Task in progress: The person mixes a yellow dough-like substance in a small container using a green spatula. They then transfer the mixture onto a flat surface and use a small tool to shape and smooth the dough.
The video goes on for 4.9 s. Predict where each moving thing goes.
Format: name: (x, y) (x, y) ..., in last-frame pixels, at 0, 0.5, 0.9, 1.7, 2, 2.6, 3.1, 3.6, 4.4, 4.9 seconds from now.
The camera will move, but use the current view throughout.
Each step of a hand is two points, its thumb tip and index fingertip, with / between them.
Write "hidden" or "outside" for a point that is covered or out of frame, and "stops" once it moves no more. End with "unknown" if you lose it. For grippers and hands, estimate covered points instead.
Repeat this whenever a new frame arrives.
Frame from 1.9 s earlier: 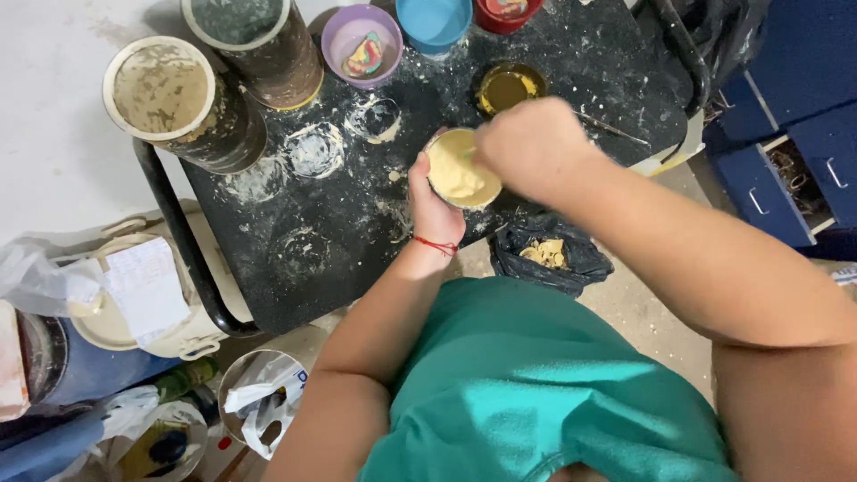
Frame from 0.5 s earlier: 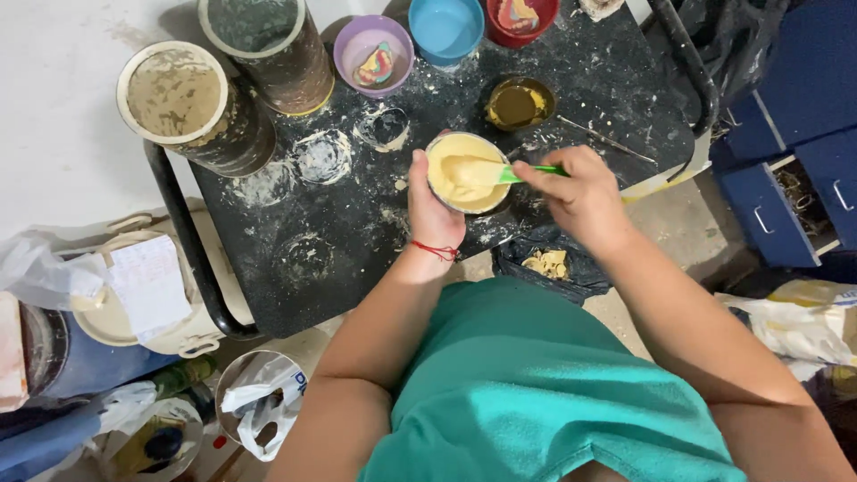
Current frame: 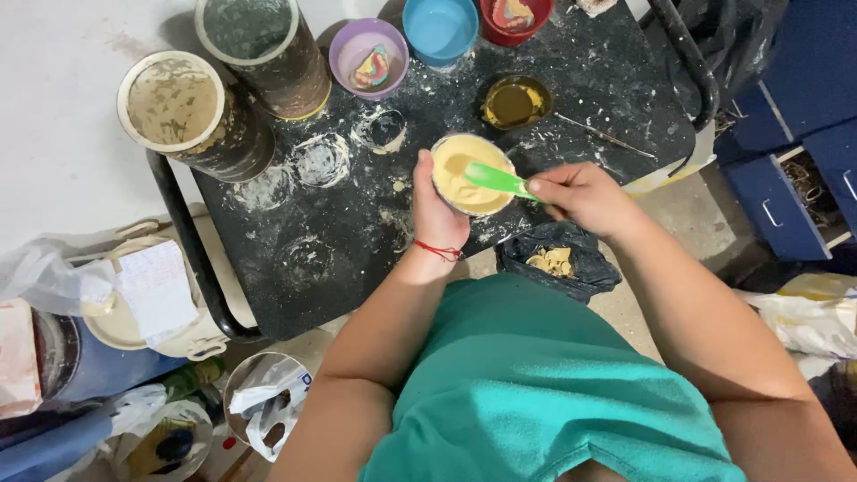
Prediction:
small round mixing cup: (473, 174) (477, 188) (456, 179) (488, 210) (488, 198) (455, 175) (467, 184) (463, 184) (485, 199) (489, 202)
green spatula: (516, 185) (525, 151) (493, 185) (452, 196) (484, 169) (477, 202) hidden hidden hidden (504, 182)
left hand: (423, 155)/(451, 145) (432, 150)/(477, 144) (400, 155)/(443, 146) (430, 158)/(492, 165) (458, 197)/(472, 150) (420, 165)/(420, 149) (428, 176)/(444, 148) (420, 174)/(440, 147) (443, 184)/(465, 158) (448, 186)/(473, 162)
right hand: (533, 185)/(525, 194) (543, 163)/(534, 148) (513, 198)/(506, 180) (453, 169)/(475, 170) (530, 142)/(513, 144) (493, 200)/(516, 211) (499, 182)/(514, 192) (516, 202)/(523, 208) (543, 195)/(558, 211) (533, 183)/(541, 188)

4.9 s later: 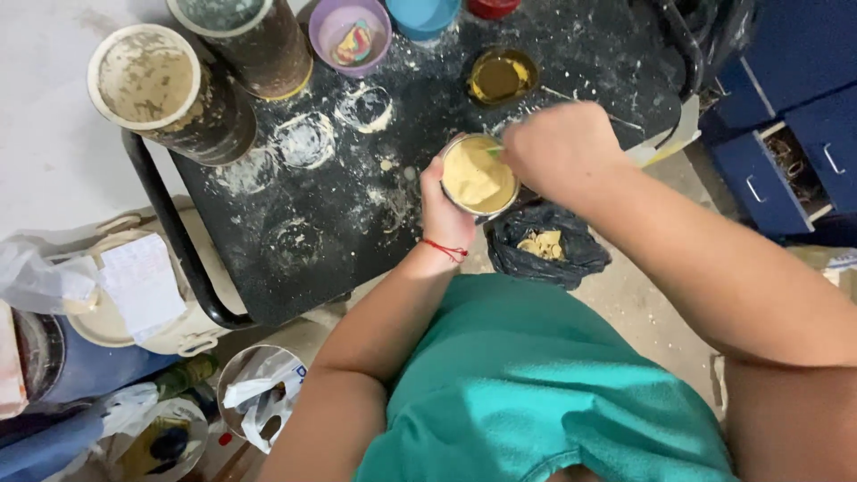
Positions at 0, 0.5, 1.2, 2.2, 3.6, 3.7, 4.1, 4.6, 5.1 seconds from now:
small round mixing cup: (479, 174) (470, 166) (452, 165) (440, 143) (406, 157) (411, 159) (441, 159) (439, 150) (398, 156)
green spatula: (494, 150) (511, 166) (533, 181) (456, 136) (501, 163) (508, 159) (468, 152) (471, 177) (499, 162)
left hand: (437, 158)/(462, 134) (420, 142)/(451, 128) (403, 141)/(428, 130) (403, 131)/(414, 108) (351, 155)/(381, 139) (361, 149)/(386, 132) (409, 144)/(412, 127) (388, 148)/(407, 125) (347, 152)/(376, 144)
right hand: (523, 149)/(532, 155) (532, 166)/(523, 160) (546, 181)/(556, 205) (467, 128)/(490, 143) (514, 172)/(511, 156) (518, 170)/(513, 155) (487, 158)/(484, 151) (484, 180)/(479, 193) (513, 171)/(508, 158)

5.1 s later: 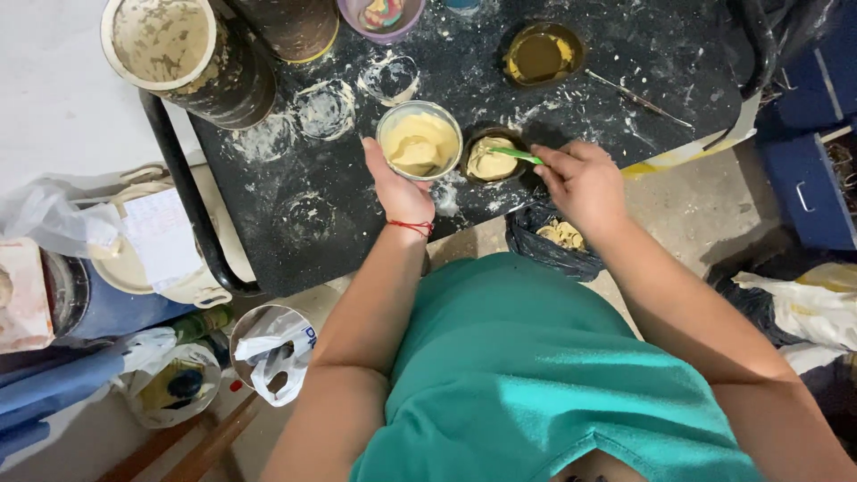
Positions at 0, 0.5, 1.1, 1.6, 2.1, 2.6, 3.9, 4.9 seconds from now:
small round mixing cup: (419, 141) (474, 151) (469, 150) (419, 134) (415, 143) (423, 143) (429, 133) (422, 155)
green spatula: (526, 157) (484, 151) (488, 193) (534, 149) (522, 160) (529, 147) (529, 157) (522, 153)
left hand: (366, 133)/(397, 125) (437, 131)/(454, 104) (421, 139)/(439, 110) (362, 134)/(388, 111) (354, 143)/(381, 122) (365, 142)/(390, 117) (373, 137)/(395, 111) (360, 153)/(386, 120)
right hand: (540, 168)/(536, 154) (513, 163)/(502, 150) (495, 203)/(489, 195) (544, 159)/(537, 150) (538, 166)/(525, 159) (551, 156)/(540, 142) (542, 168)/(532, 162) (541, 168)/(534, 155)

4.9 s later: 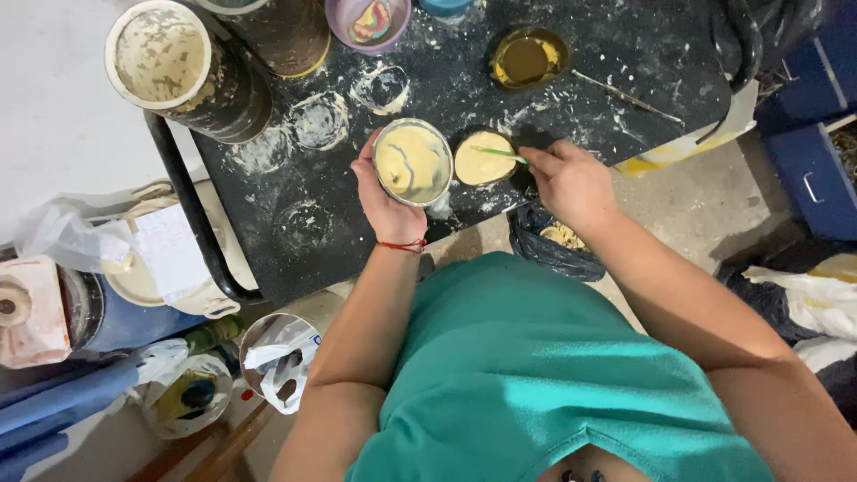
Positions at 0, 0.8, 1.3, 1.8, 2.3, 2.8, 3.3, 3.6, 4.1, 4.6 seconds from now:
small round mixing cup: (412, 162) (445, 171) (432, 183) (351, 181) (347, 156) (345, 165) stops
green spatula: (514, 157) (497, 170) (492, 190) (435, 182) (349, 121) (338, 160) stops
pink and blue dental model: (371, 21) (371, 21) (371, 21) (371, 21) (371, 21) (371, 21) (356, 33) outside outside (521, 77)
left hand: (353, 162)/(377, 130) (401, 153)/(422, 136) (398, 155)/(419, 145) (310, 170)/(327, 151) (338, 186)/(327, 169) (323, 251)/(323, 238) (306, 315)/(308, 308) (316, 329)/(314, 319) (329, 335)/(328, 322) (341, 309)/(342, 294)
right hand: (533, 170)/(524, 157) (517, 176)/(504, 161) (503, 197)/(499, 189) (445, 191)/(439, 197) (365, 141)/(360, 124) (372, 19)/(356, 3) (369, 45)/(368, 23) (358, 10)/outside outside (538, 96)/(545, 75)

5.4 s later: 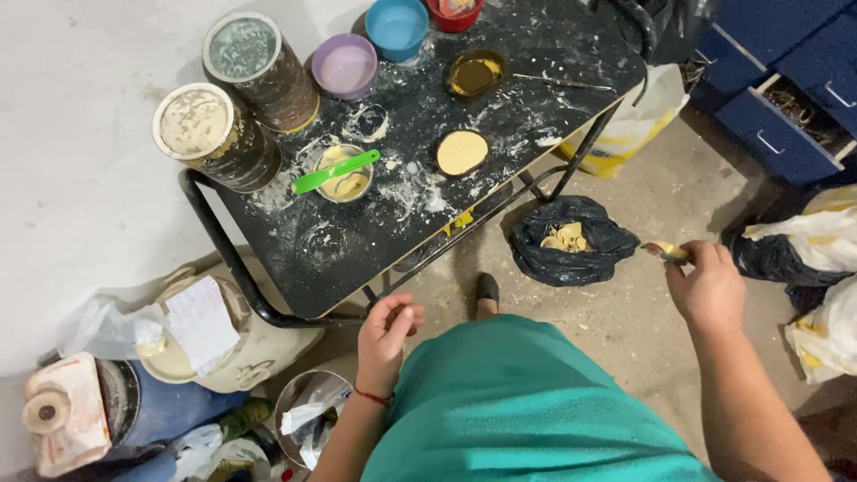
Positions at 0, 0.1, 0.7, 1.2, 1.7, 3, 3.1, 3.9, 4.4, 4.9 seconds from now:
pink and blue dental model: (666, 252) (658, 240) (470, 136) (462, 146) (459, 139) (462, 140) (462, 142) (462, 142) (463, 138) (454, 152)
left hand: (407, 312)/(411, 300) (415, 295)/(421, 285) (461, 212)/(458, 202) (457, 197)/(452, 188) (464, 168)/(448, 142) (467, 173)/(450, 142) (470, 176)/(453, 145) (465, 172)/(454, 144) (468, 174)/(433, 139) (490, 172)/(412, 118)
right hand: (672, 266)/(686, 248) (666, 252)/(675, 235) (481, 136)/(473, 119) (470, 135)/(467, 128) (482, 138)/(471, 132) (485, 133)/(475, 130) (482, 139)/(472, 134) (480, 140)/(472, 133) (488, 128)/(475, 118) (500, 151)/(485, 138)

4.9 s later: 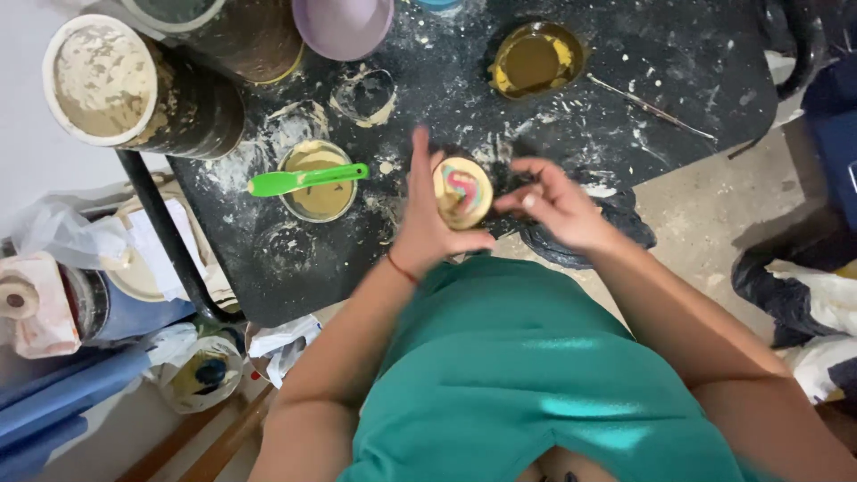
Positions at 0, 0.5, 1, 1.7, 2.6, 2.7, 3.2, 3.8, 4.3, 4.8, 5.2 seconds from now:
thin metal sculpting tool: (651, 107) (651, 107) (651, 107) (651, 107) (651, 107) (651, 107) (651, 107) (640, 107) (543, 188) (527, 190) (528, 182)
left hand: (497, 253)/(417, 132) (469, 231)/(409, 160) (446, 226)/(436, 188) (427, 221)/(447, 194) (419, 227)/(453, 202) (420, 226)/(453, 202) (424, 226)/(454, 200) (424, 228)/(448, 203) (436, 225)/(451, 199) stops
right hand: (525, 197)/(513, 164) (509, 151)/(498, 134) (498, 180)/(488, 171) (497, 194)/(473, 191) (495, 200)/(471, 202) (496, 200)/(472, 201) (495, 197)/(469, 194) (643, 123)/(653, 97) (548, 192)/(546, 184) (531, 193)/(531, 187) (531, 186)/(531, 182)

